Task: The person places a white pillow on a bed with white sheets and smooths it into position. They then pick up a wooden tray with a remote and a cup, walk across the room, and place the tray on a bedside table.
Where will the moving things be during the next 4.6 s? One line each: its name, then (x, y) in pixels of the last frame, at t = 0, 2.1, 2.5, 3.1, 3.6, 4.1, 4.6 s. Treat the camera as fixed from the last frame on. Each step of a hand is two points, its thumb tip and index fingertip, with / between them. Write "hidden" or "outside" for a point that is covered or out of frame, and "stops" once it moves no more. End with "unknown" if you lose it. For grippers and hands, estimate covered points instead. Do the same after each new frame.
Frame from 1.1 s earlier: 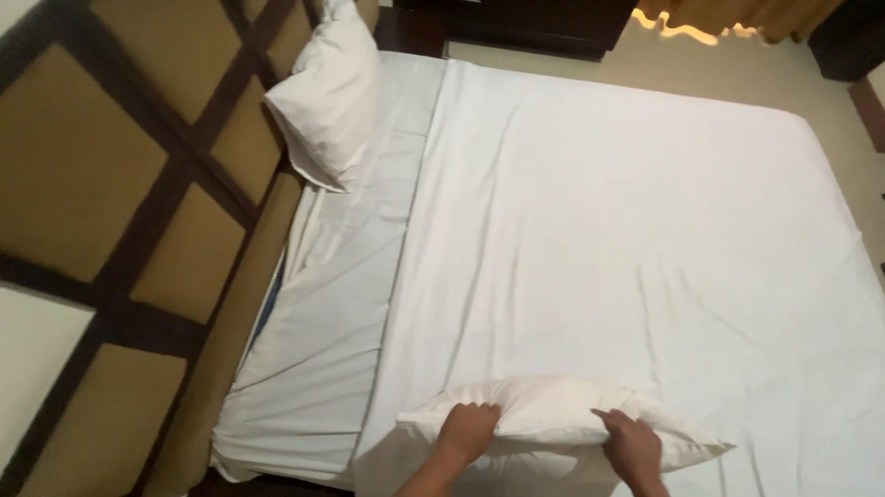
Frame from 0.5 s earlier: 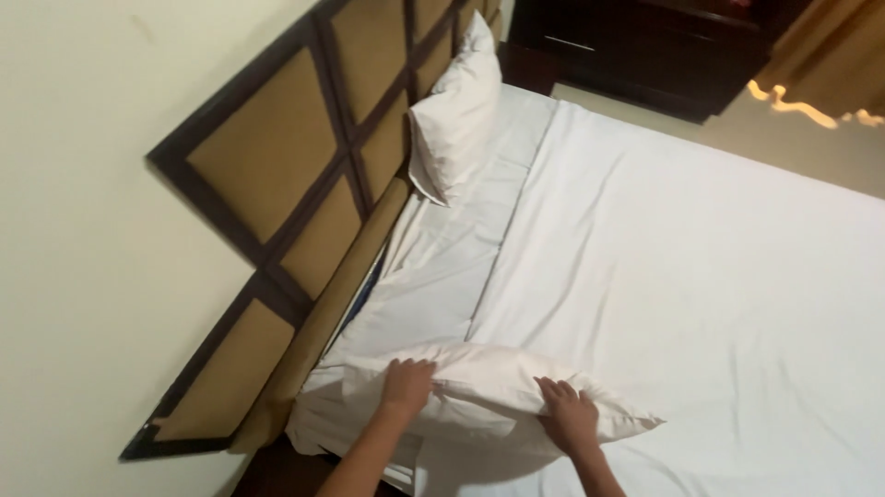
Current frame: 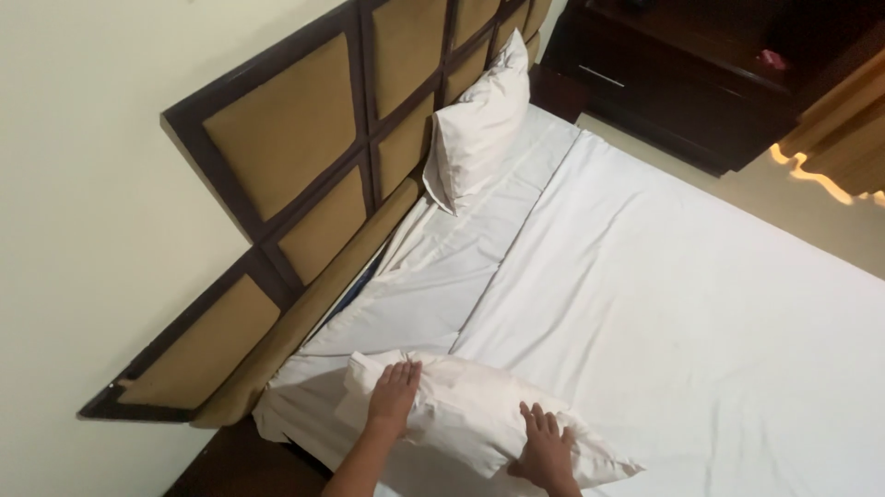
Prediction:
white pillow: (477, 414) (461, 369) (464, 353) (451, 324) (453, 324) (461, 312) (414, 262)
left hand: (405, 434)/(417, 363) (449, 377)/(444, 348) (434, 349)/(429, 338) (430, 356)/(398, 329) (427, 362)/(398, 336) (429, 362)/(411, 345) (373, 315)/(356, 298)

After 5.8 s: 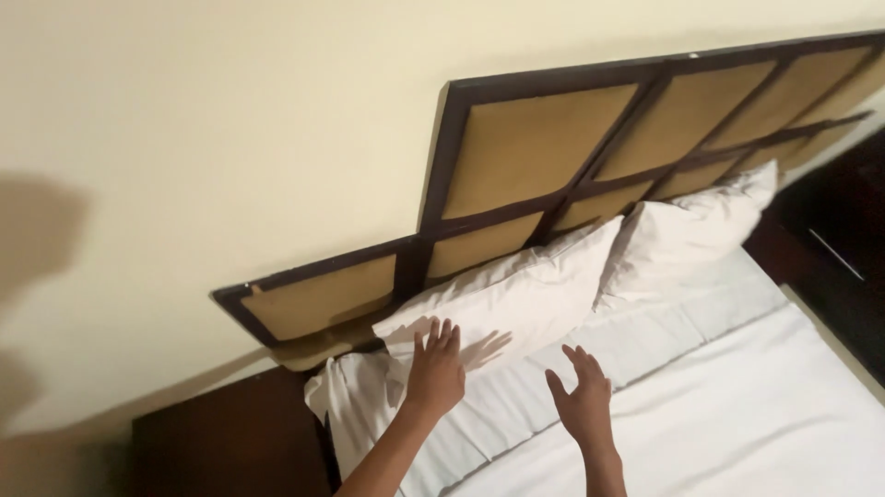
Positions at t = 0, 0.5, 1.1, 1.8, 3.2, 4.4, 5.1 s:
left hand: (458, 365)/(453, 327) (492, 429)/(505, 384) outside outside outside outside outside
right hand: (547, 372)/(564, 347) (556, 495)/(594, 478) outside outside unknown

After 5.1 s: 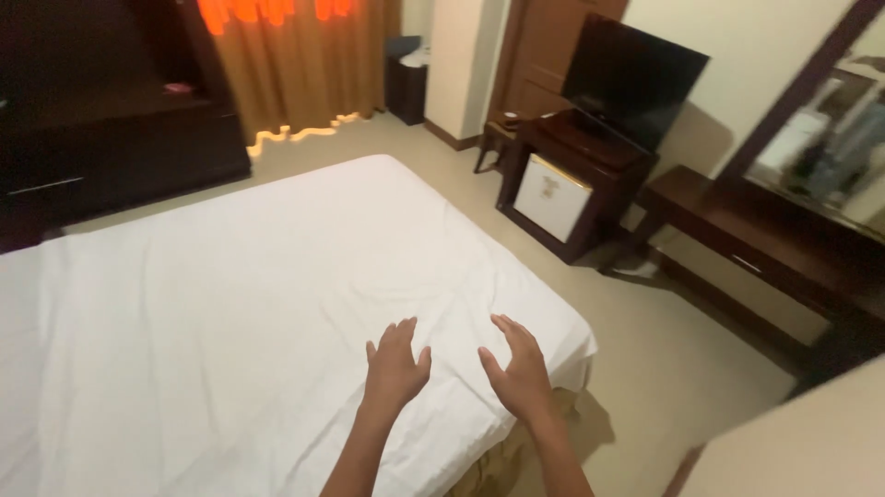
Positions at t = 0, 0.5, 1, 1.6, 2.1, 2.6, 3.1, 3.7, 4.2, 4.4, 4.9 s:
left hand: (428, 352)/(411, 319) (455, 341)/(442, 311) (509, 303)/(493, 280) (537, 284)/(525, 265) (530, 271)/(513, 256) (562, 265)/(543, 254) (597, 241)/(584, 228) (601, 215)/(589, 206) (619, 202)/(606, 194) (624, 196)/(612, 188) (634, 189)/(625, 181)
right hand: (483, 352)/(494, 317) (510, 333)/(523, 302) (551, 289)/(555, 259) (569, 280)/(570, 255) (561, 262)/(555, 239) (585, 253)/(575, 232) (616, 244)/(611, 224) (616, 220)/(610, 200) (624, 209)/(616, 192) (636, 203)/(628, 186) (648, 193)/(642, 180)

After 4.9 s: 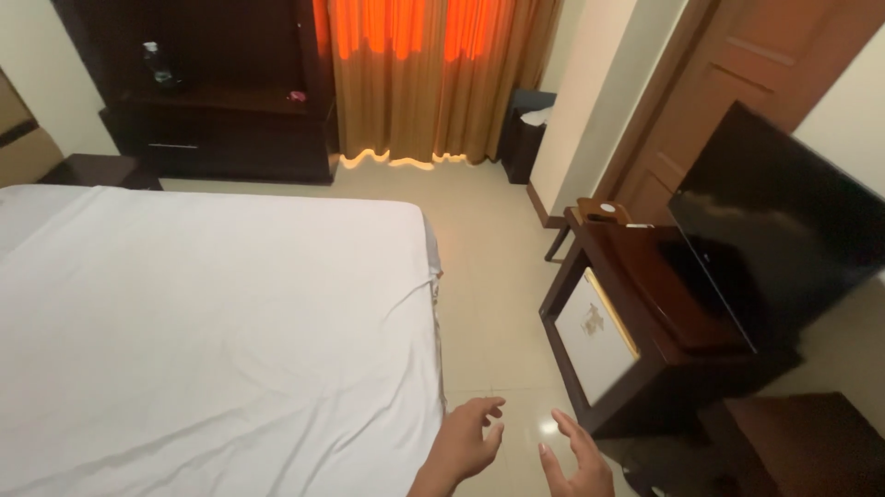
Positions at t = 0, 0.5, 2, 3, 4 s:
left hand: (500, 425)/(501, 400) (577, 387)/(572, 364) (575, 280)/(569, 266) (563, 230)/(561, 221) (591, 184)/(590, 178)
right hand: (545, 445)/(556, 412) (609, 402)/(611, 373) (599, 285)/(596, 267) (595, 239)/(600, 225) (613, 196)/(617, 187)

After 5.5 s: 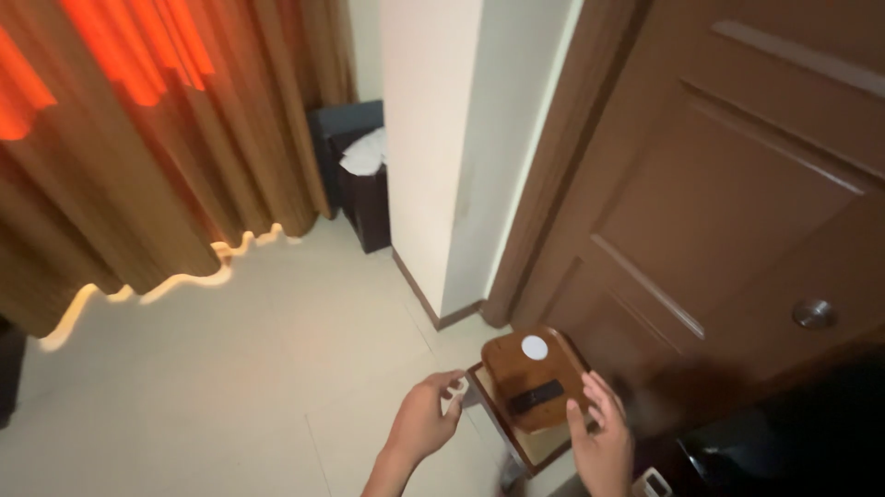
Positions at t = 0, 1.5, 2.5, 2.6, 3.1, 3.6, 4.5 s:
wooden tray with remote and coaster: (536, 376) (536, 376) (603, 302) (612, 298) (638, 266) (624, 266) (564, 336)
left hand: (459, 402)/(461, 375) (576, 284)/(585, 280) (572, 233)/(579, 223) (572, 225)/(580, 216) (579, 194)/(578, 198) (570, 198)/(570, 201) (525, 263)/(523, 259)
right hand: (570, 399)/(585, 374) (637, 327)/(661, 320) (646, 303)/(672, 304) (654, 295)/(667, 298) (668, 262)/(697, 259) (659, 257)/(688, 253) (618, 318)/(632, 323)

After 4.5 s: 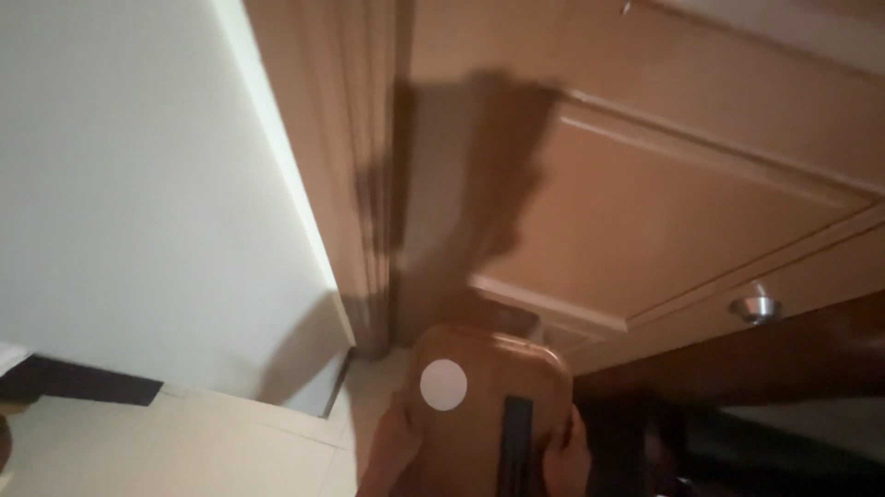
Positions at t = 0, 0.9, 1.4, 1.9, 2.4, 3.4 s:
wooden tray with remote and coaster: (488, 414) (494, 431) (460, 460) outside outside outside
left hand: (412, 408)/(404, 393) (409, 448)/(404, 450) outside outside outside outside
right hand: (559, 417)/(572, 404) (569, 408)/(577, 380) (535, 413)/(540, 384) (415, 457)/(416, 419) outside outside

